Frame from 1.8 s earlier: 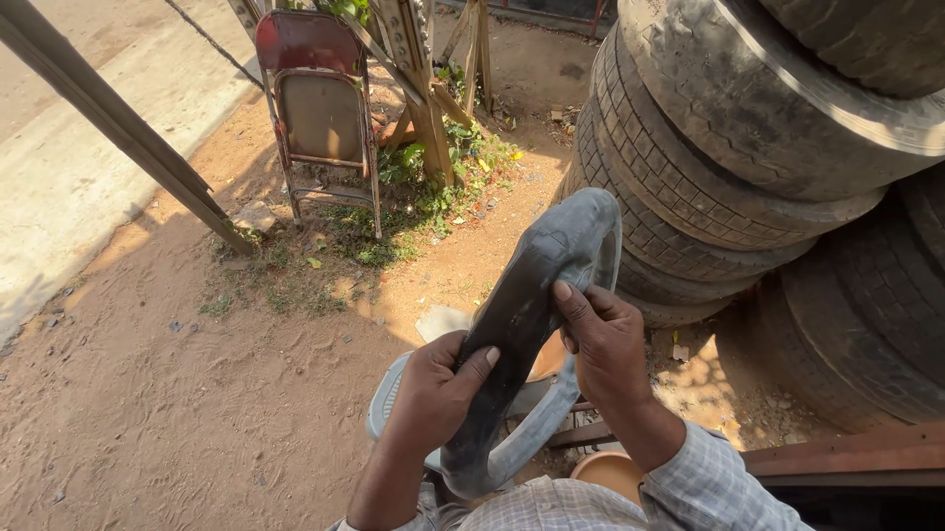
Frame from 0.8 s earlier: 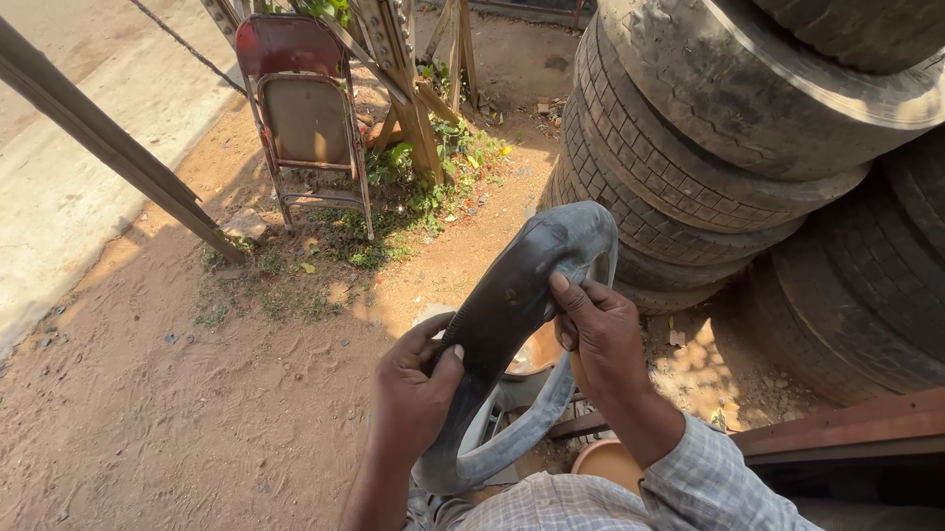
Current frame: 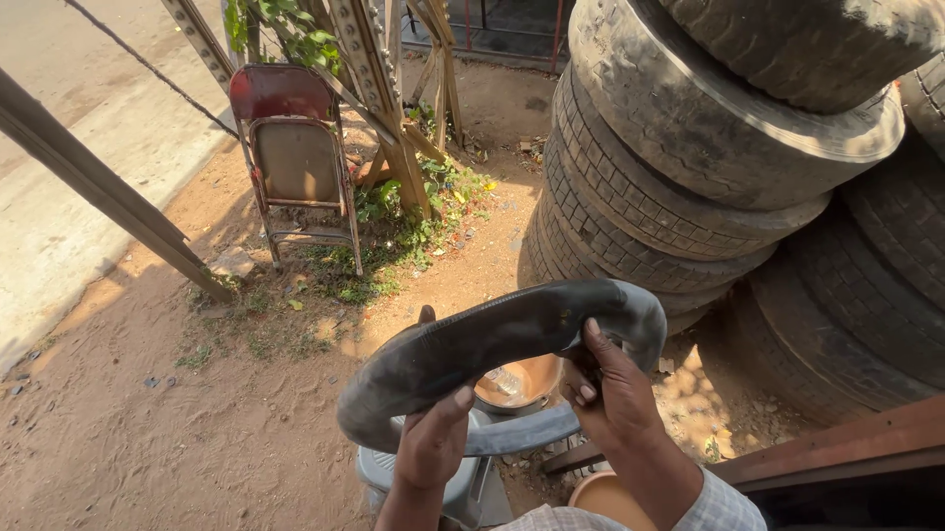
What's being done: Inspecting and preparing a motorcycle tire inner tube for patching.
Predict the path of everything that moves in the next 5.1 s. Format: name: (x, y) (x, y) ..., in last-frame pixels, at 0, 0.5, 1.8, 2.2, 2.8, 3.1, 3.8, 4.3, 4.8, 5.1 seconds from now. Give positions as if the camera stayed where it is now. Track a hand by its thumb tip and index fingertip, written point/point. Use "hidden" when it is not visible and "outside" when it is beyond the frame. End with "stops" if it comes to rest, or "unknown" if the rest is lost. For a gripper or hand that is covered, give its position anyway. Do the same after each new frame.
black rubber inner tube: (487, 336) (473, 342) (475, 357) (469, 353) (457, 359) (462, 365) (487, 383) (484, 385) (485, 393) (481, 380)
left hand: (452, 380)/(450, 321) (429, 335)/(447, 328) (445, 362)/(481, 340) (411, 358)/(447, 338) (382, 358)/(423, 341) (390, 357)/(428, 344) (454, 381)/(466, 373) (446, 370)/(451, 365) (445, 370)/(448, 364) (484, 384)/(465, 363)
right hand: (595, 323)/(576, 339) (574, 365)/(551, 384) (505, 298)/(505, 273) (526, 292)/(526, 281) (561, 295)/(565, 293) (525, 366)/(522, 345) (541, 360)/(541, 378) (542, 369)/(538, 385) (526, 380)/(523, 393) (528, 373)/(526, 389)

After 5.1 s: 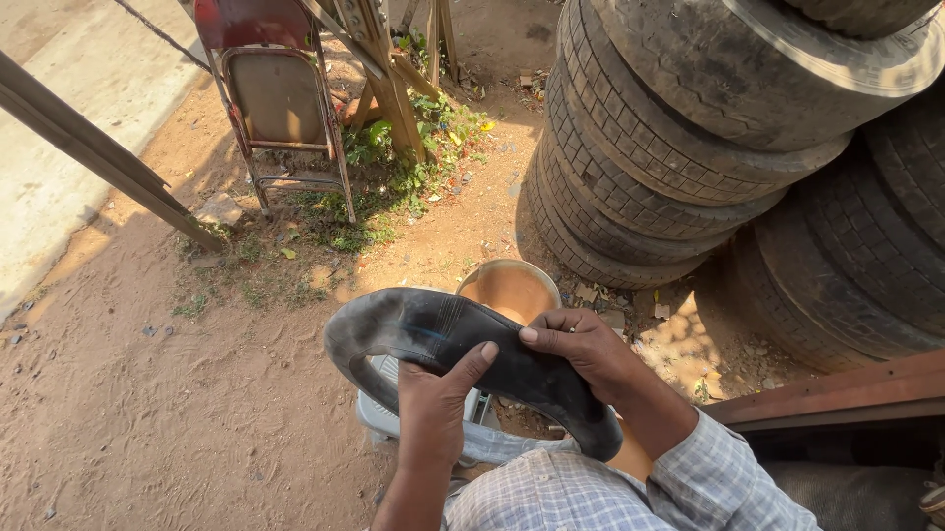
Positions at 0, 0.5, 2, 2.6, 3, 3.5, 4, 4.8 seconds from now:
black rubber inner tube: (480, 339) (480, 344) (492, 364) (494, 350) (488, 358) (476, 343) (483, 354) (482, 344)
left hand: (483, 345)/(463, 323) (476, 348)/(464, 329) (469, 354)/(465, 326) (486, 355)/(466, 323) (480, 354)/(460, 328) (480, 354)/(458, 326) (462, 344)/(459, 321) (474, 341)/(471, 326)

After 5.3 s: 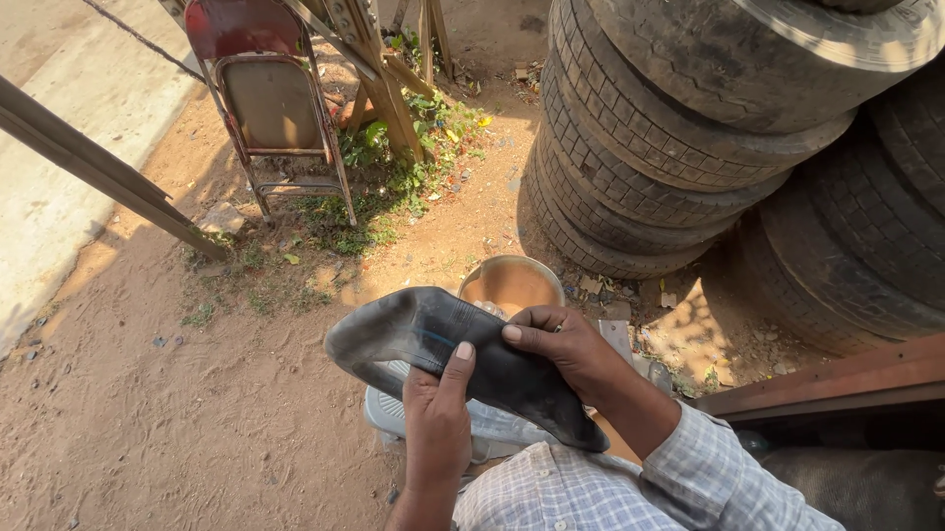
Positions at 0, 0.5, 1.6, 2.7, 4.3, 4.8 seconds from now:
black rubber inner tube: (480, 357) (480, 352) (470, 344) (454, 328) (408, 354) (284, 388)
left hand: (468, 348)/(478, 333) (478, 355)/(480, 339) (483, 357)/(465, 331) (412, 340)/(422, 324) (351, 356)/(390, 278) unknown
right hand: (511, 331)/(505, 339) (510, 331)/(506, 338) (507, 339)/(505, 350) (533, 328)/(528, 338) (552, 338)/(551, 335) (467, 377)/(464, 364)

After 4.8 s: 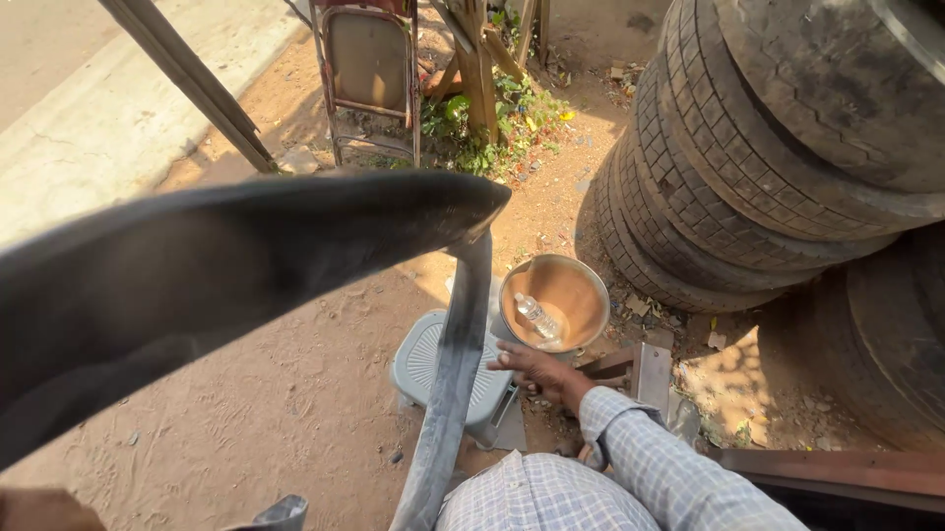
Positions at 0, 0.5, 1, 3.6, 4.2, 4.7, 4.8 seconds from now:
black rubber inner tube: (345, 322) (256, 326) (90, 277) (428, 305) (398, 357) (332, 401) (342, 380)
right hand: (501, 358)/(499, 346) (440, 353)/(439, 354) (350, 425)/(351, 384) (833, 309)/(774, 301) (690, 404)/(686, 419) (648, 418)/(636, 430) (642, 420)/(626, 442)

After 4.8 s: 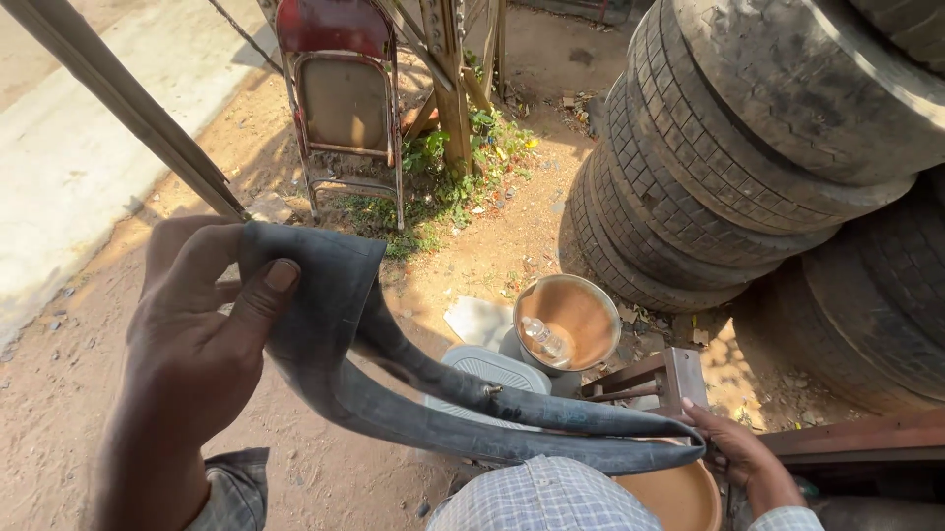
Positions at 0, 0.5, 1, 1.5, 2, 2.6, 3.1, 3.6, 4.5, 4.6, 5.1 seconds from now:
black rubber inner tube: (421, 398) (438, 392) (511, 373) (398, 343) (403, 272) (294, 331) (415, 264) (410, 198) (409, 289) (413, 302) (413, 328)
left hand: (285, 270)/(275, 246) (231, 276)/(231, 286) (262, 377)/(251, 351) (166, 256)/(12, 186) outside outside (243, 316)/(164, 244) (415, 387)/(419, 356) (386, 266)/(405, 251) (395, 262)/(408, 270) (403, 291)/(416, 300)
right hand: (685, 402)/(672, 427) (693, 392)/(692, 394) (754, 350)/(756, 347) (675, 401)/(673, 405) (523, 330)/(524, 286) (376, 453)/(373, 415) (482, 271)/(478, 254) (454, 155)/(446, 114) (444, 242)/(419, 219) (451, 255)/(427, 230) (450, 334)/(433, 300)

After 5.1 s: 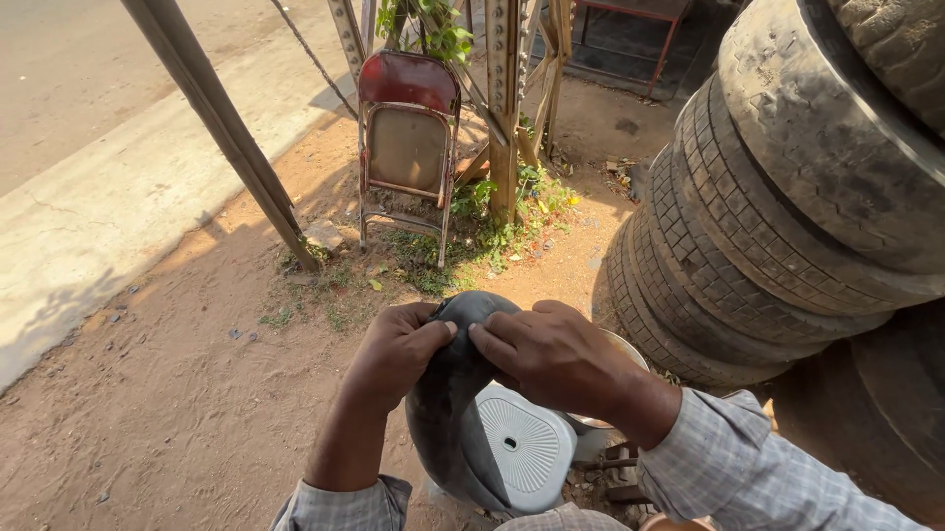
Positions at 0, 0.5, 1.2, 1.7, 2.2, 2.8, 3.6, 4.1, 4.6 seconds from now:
black rubber inner tube: (455, 361) (422, 293) (450, 320) (474, 380) (476, 389) (468, 405) (481, 399) (456, 388) (465, 369)
left hand: (448, 325)/(458, 334) (334, 266)/(363, 243) (329, 198)/(365, 195) (363, 215)/(391, 216) (399, 384)/(429, 375) (396, 400)/(428, 383) (408, 359)/(452, 344) (431, 358)/(430, 343) (454, 356)/(439, 342)
right hand: (492, 371)/(479, 337) (568, 264)/(546, 254) (615, 364)/(588, 328) (550, 430)/(528, 408) (520, 408)/(499, 399) (547, 403)/(516, 414) (532, 410)/(517, 403) (510, 484)/(526, 426) (530, 462)/(536, 424)

